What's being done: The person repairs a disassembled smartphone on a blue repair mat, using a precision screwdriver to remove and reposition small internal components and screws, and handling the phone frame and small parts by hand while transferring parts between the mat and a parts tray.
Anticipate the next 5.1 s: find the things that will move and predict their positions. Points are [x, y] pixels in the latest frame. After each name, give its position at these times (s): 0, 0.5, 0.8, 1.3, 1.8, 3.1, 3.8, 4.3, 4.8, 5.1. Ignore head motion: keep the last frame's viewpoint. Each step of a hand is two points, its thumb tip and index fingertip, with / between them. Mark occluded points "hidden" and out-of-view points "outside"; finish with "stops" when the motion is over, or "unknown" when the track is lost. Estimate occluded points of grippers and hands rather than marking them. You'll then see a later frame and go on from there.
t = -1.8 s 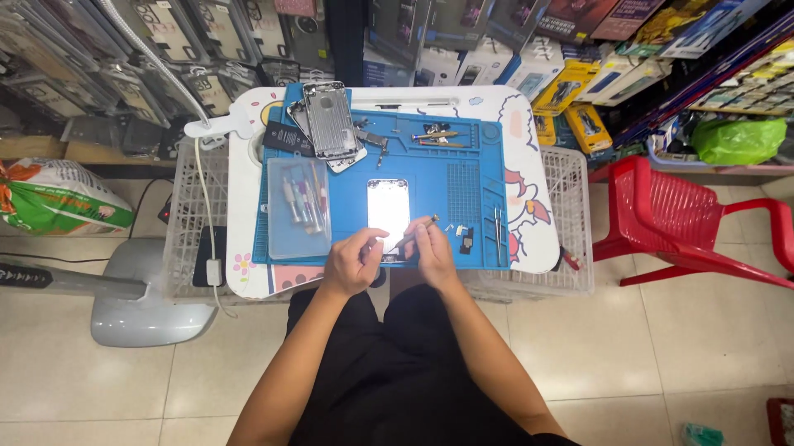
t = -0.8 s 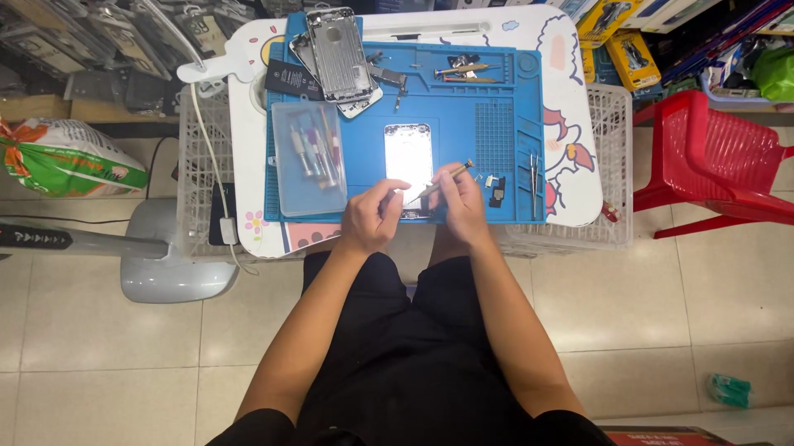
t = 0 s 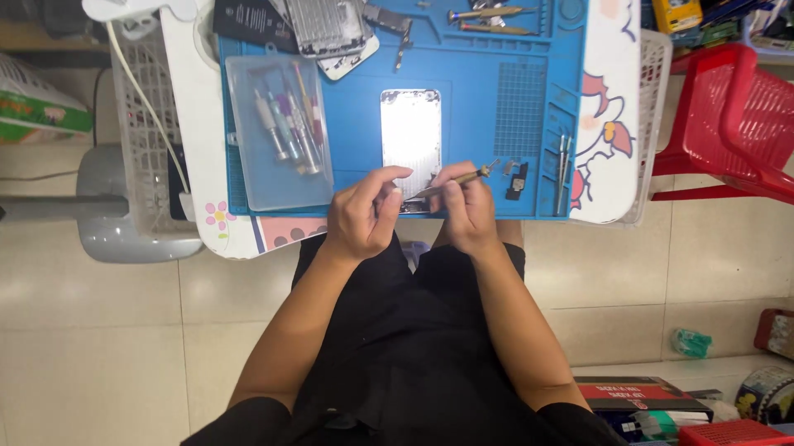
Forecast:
gold precision screwdriver: [452, 183] [457, 184] [452, 195] [449, 192] [447, 191] [420, 195] [426, 199] [418, 205] [423, 203] [426, 203]
silver phone frame with charging port: [411, 150] [404, 144] [401, 140] [396, 135] [401, 129] [391, 134] stops
left hand: [395, 189]/[403, 172] [379, 186]/[390, 175] [387, 191]/[394, 176] [388, 191]/[396, 173] [394, 187]/[400, 170] stops
right hand: [445, 182]/[436, 183] [458, 182]/[451, 182] [451, 196]/[447, 193] [444, 197]/[443, 192] [437, 193]/[439, 188] [416, 204]/[407, 186] [419, 206]/[407, 180] [412, 213]/[395, 188] [412, 206]/[411, 187] [413, 205]/[410, 192]

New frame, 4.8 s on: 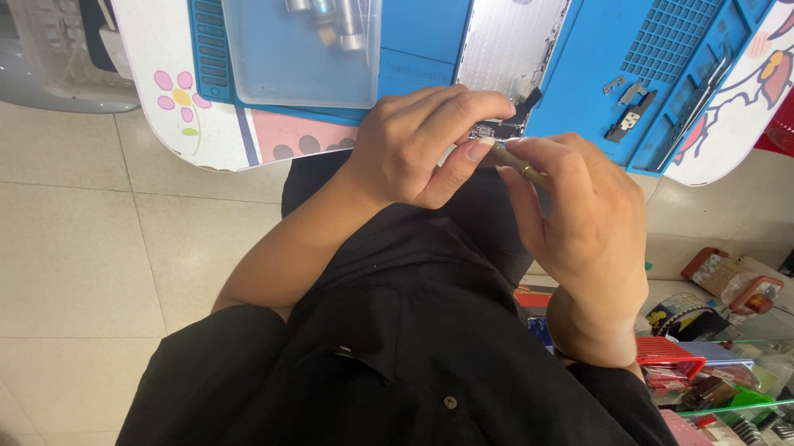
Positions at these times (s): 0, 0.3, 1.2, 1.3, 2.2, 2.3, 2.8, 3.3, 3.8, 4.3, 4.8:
gold precision screwdriver: [531, 172] [535, 173] [679, 185] [692, 174] [677, 93] [677, 93] [672, 92] [694, 103] [574, 158] [557, 161] [545, 159]
silver phone frame with charging port: [512, 36] [515, 35] [532, 31] [534, 26] [528, 27] [524, 28] [524, 33] [524, 36] [520, 44] stops
small thin metal bracket: [613, 84] [613, 84] [613, 84] [613, 84] [625, 79] [624, 80] [623, 87] [640, 88] [528, 144] [516, 141] [501, 147]
left hand: [490, 135]/[502, 105] [493, 130]/[506, 103] [504, 136]/[521, 110] [506, 129]/[521, 106] [509, 126]/[515, 99] [504, 125]/[514, 99] [501, 130]/[513, 100] [502, 130]/[514, 102] [538, 185]/[525, 149] [528, 154]/[525, 149] [506, 145]/[503, 146]
right hand: [503, 165]/[526, 146] [507, 166]/[518, 151] [698, 161]/[771, 129] [702, 153]/[726, 131] [653, 82]/[662, 87] [648, 87]/[664, 81] [650, 86]/[661, 90] [670, 86]/[678, 91] [554, 144]/[566, 137] [539, 143]/[549, 134] [523, 150]/[535, 148]

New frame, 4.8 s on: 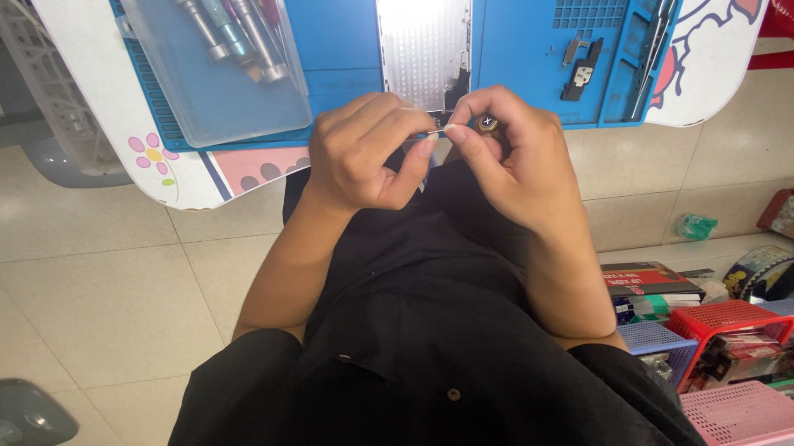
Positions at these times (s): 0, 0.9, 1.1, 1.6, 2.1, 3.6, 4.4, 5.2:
gold precision screwdriver: [474, 133] [469, 117] [468, 116] [478, 116] [537, 147] [632, 71] [537, 58] [523, 57]
silver phone frame with charging port: [426, 36] [432, 40] [431, 38] [433, 33] [432, 34] [422, 18] [440, 20] [440, 20]
small thin metal bracket: [438, 130] [431, 119] [429, 117] [442, 113] hidden hidden hidden hidden
left hand: [427, 128]/[424, 129] [412, 115]/[423, 93] [418, 117]/[428, 99] [414, 130]/[427, 112] [419, 125]/[433, 109] [409, 118]/[432, 105] [448, 110]/[436, 76] [446, 104]/[436, 93]
right hand: [451, 128]/[462, 124] [447, 119]/[458, 112] [444, 118]/[456, 113] [453, 116]/[465, 111] [514, 136]/[526, 92] [665, 94]/[644, 73] [616, 32]/[564, 45] [578, 29]/[538, 45]

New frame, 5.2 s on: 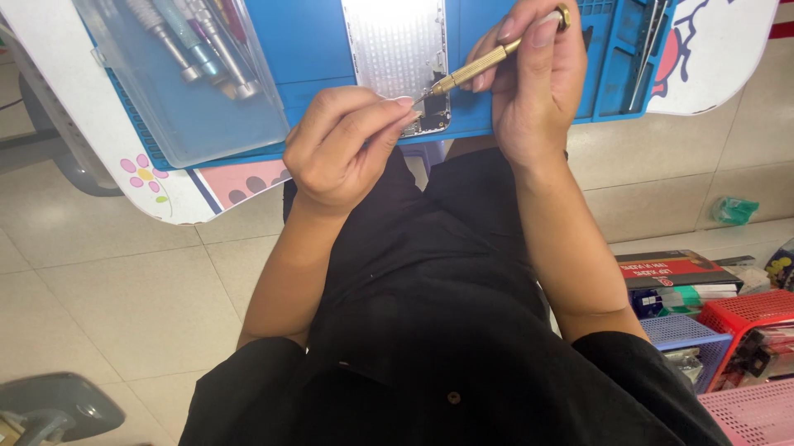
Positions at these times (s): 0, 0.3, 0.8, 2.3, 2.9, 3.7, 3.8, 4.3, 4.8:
gold precision screwdriver: [494, 57] [496, 59] [507, 71] [688, 135] hidden hidden hidden [714, 158] [624, 124]
white cartoon-print lap table: [390, 12] [390, 12] [390, 12] outside outside outside outside outside outside
left hand: [417, 112]/[403, 103] [417, 124]/[399, 121] [402, 139]/[402, 139] [133, 202]/[168, 198] [148, 159]/[179, 167] [142, 153]/[174, 160] [141, 152]/[173, 159] [106, 196]/[122, 193] [422, 104]/[408, 103]
right hand: [546, 25]/[511, 43] [557, 25]/[516, 42] [562, 53]/[526, 58] [770, 136]/[733, 68] [744, 80]/[708, 6] [738, 70]/[719, 3] [740, 74]/[723, 6] [786, 138]/[786, 89] [736, 132]/[629, 122]

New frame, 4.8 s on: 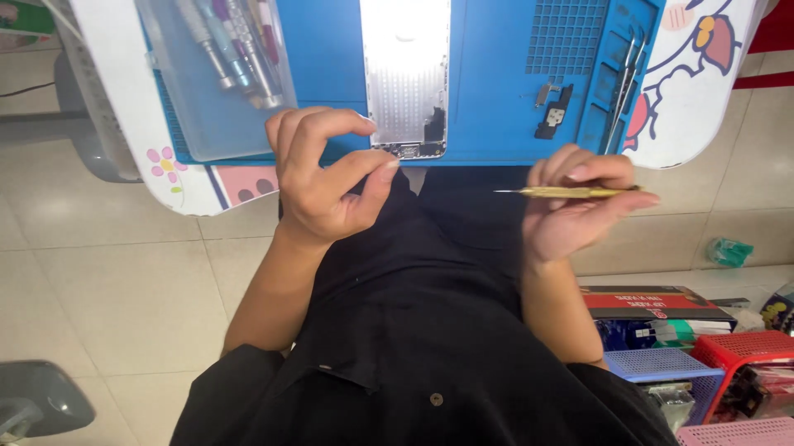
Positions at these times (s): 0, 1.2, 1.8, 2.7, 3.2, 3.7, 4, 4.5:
gold precision screwdriver: [568, 192] [490, 114] [487, 118] [491, 119] [495, 99] [496, 102] [497, 112] [483, 122]
silver phone frame with charging port: [406, 66] [406, 66] [406, 66] [406, 66] [405, 67] [418, 54] [413, 52] [415, 62]
left hand: [393, 165]/[383, 162] [418, 134]/[404, 121] [417, 138]/[406, 126] [381, 173]/[374, 165] [391, 158]/[389, 147] [407, 139]/[397, 123] [408, 131]/[395, 113] [407, 134]/[396, 105]
right hand: [654, 209]/[572, 191] [539, 100]/[493, 112] [528, 100]/[488, 116] [505, 112]/[492, 111] [479, 96]/[477, 95] [481, 98]/[478, 100] [479, 105]/[478, 110] [459, 114]/[466, 116]

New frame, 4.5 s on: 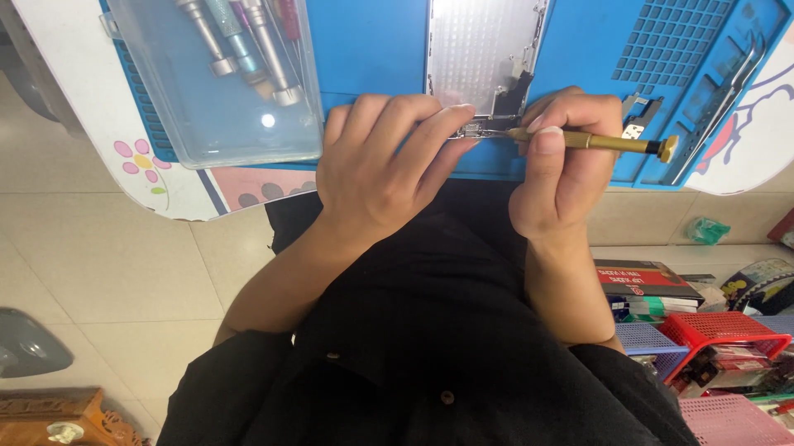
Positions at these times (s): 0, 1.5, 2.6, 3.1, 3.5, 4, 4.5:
gold precision screwdriver: [577, 140] [561, 153] [522, 153] [526, 158] [532, 159] [504, 162] [530, 172]
silver phone frame with charging port: [485, 35] [482, 44] [483, 17] [485, 15] [487, 13] [487, 17] [494, 20]
left hand: [471, 141]/[466, 106] [468, 141]/[465, 108] [465, 143]/[460, 126] [468, 146]/[463, 125] [469, 146]/[464, 123] [471, 144]/[467, 124] [473, 147]/[479, 124]
right hand: [549, 127]/[550, 124] [517, 134]/[525, 128] [513, 154]/[541, 155] [489, 169]/[515, 120] [497, 167]/[524, 139] [500, 160]/[501, 146] [538, 194]/[544, 175]

